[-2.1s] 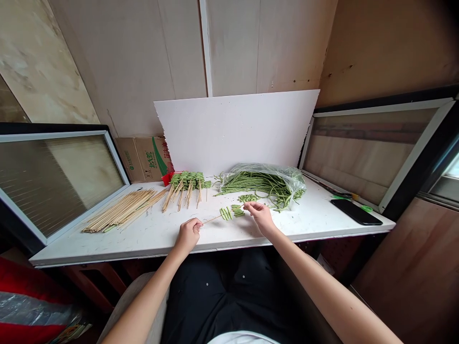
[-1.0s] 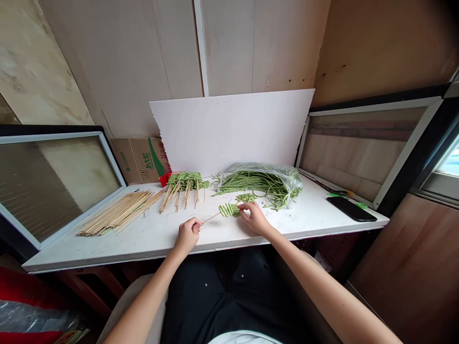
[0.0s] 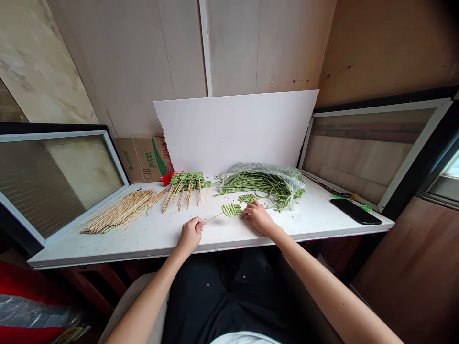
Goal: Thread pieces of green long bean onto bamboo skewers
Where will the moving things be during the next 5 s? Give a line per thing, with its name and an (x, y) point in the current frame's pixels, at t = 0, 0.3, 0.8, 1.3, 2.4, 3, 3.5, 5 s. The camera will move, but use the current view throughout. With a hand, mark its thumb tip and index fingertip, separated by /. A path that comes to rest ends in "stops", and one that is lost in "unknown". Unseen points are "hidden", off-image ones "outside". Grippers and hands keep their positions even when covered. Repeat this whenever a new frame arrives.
green bean piece: (243, 213) (249, 202) (252, 204) (252, 205) (252, 204) (252, 206) (251, 207) (246, 207)
right hand: (245, 214)/(242, 217) (249, 203)/(248, 202) (252, 203)/(251, 203) (252, 203)/(251, 204) (252, 203)/(252, 203) (251, 206)/(253, 204) (250, 207)/(252, 206) (246, 203)/(244, 205)

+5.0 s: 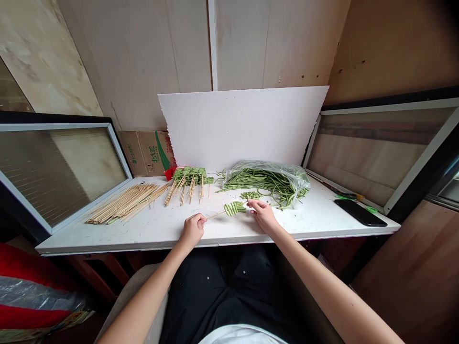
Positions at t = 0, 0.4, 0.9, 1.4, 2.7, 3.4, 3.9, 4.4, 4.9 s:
green bean piece: (248, 204) (239, 207) (235, 202) hidden hidden hidden hidden hidden hidden
green bean piece: hidden hidden hidden (244, 210) (253, 201) stops
right hand: (248, 200)/(247, 202) (238, 206)/(239, 211) (242, 208)/(241, 206) (246, 209)/(245, 212) (254, 199)/(250, 199) stops

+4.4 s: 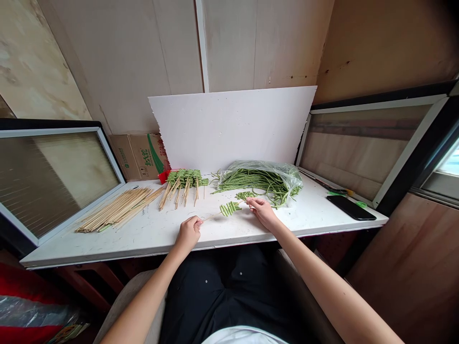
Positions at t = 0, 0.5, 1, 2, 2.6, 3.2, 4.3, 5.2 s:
green bean piece: (247, 203) (246, 203) (244, 203) (243, 204) (237, 205) hidden hidden hidden
green bean piece: hidden hidden hidden hidden hidden (239, 206) (247, 198) (249, 200)
right hand: (248, 199)/(246, 201) (245, 199)/(243, 200) (245, 200)/(243, 202) (243, 201)/(243, 203) (240, 203)/(237, 204) (240, 210)/(236, 211) (250, 197)/(249, 201) (249, 198)/(247, 201)

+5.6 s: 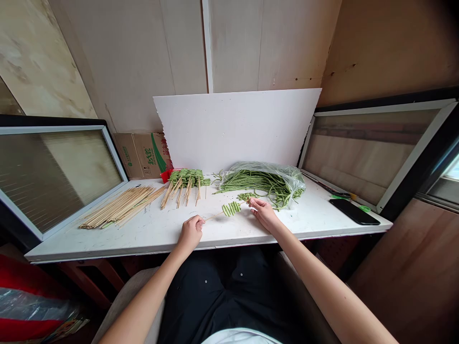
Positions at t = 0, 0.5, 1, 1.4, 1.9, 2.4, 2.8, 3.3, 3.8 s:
green bean piece: (250, 202) (250, 202) (249, 201) (249, 203) (248, 202) (248, 202) (239, 207) hidden hidden
right hand: (250, 200)/(249, 201) (251, 200)/(249, 202) (250, 199)/(248, 199) (249, 201)/(247, 201) (251, 200)/(248, 200) (249, 200)/(246, 201) (240, 204)/(240, 207) (241, 206)/(238, 200) (243, 206)/(237, 202)

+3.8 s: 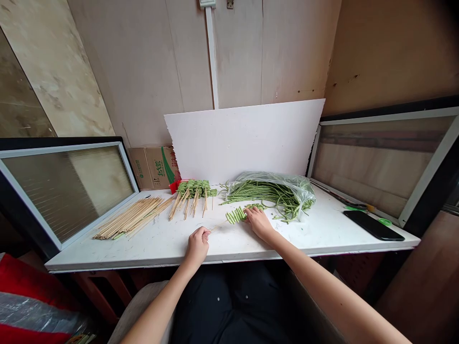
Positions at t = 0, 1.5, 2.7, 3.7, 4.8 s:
green bean piece: (246, 211) (256, 215) (256, 216) (248, 218) hidden
right hand: (250, 218)/(243, 214) (258, 213)/(256, 212) (258, 214)/(255, 215) (248, 218)/(250, 222) (243, 215)/(244, 217)

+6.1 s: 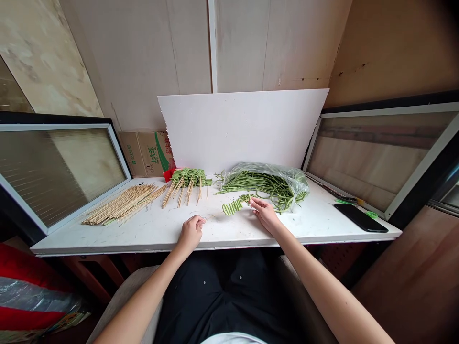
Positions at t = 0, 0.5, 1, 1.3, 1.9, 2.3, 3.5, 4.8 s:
right hand: (250, 202)/(249, 198) (250, 202)/(250, 199) (249, 203)/(249, 201) (251, 201)/(249, 200) (249, 201)/(246, 203) (245, 204)/(242, 208) (251, 201)/(248, 203) (252, 200)/(248, 202)

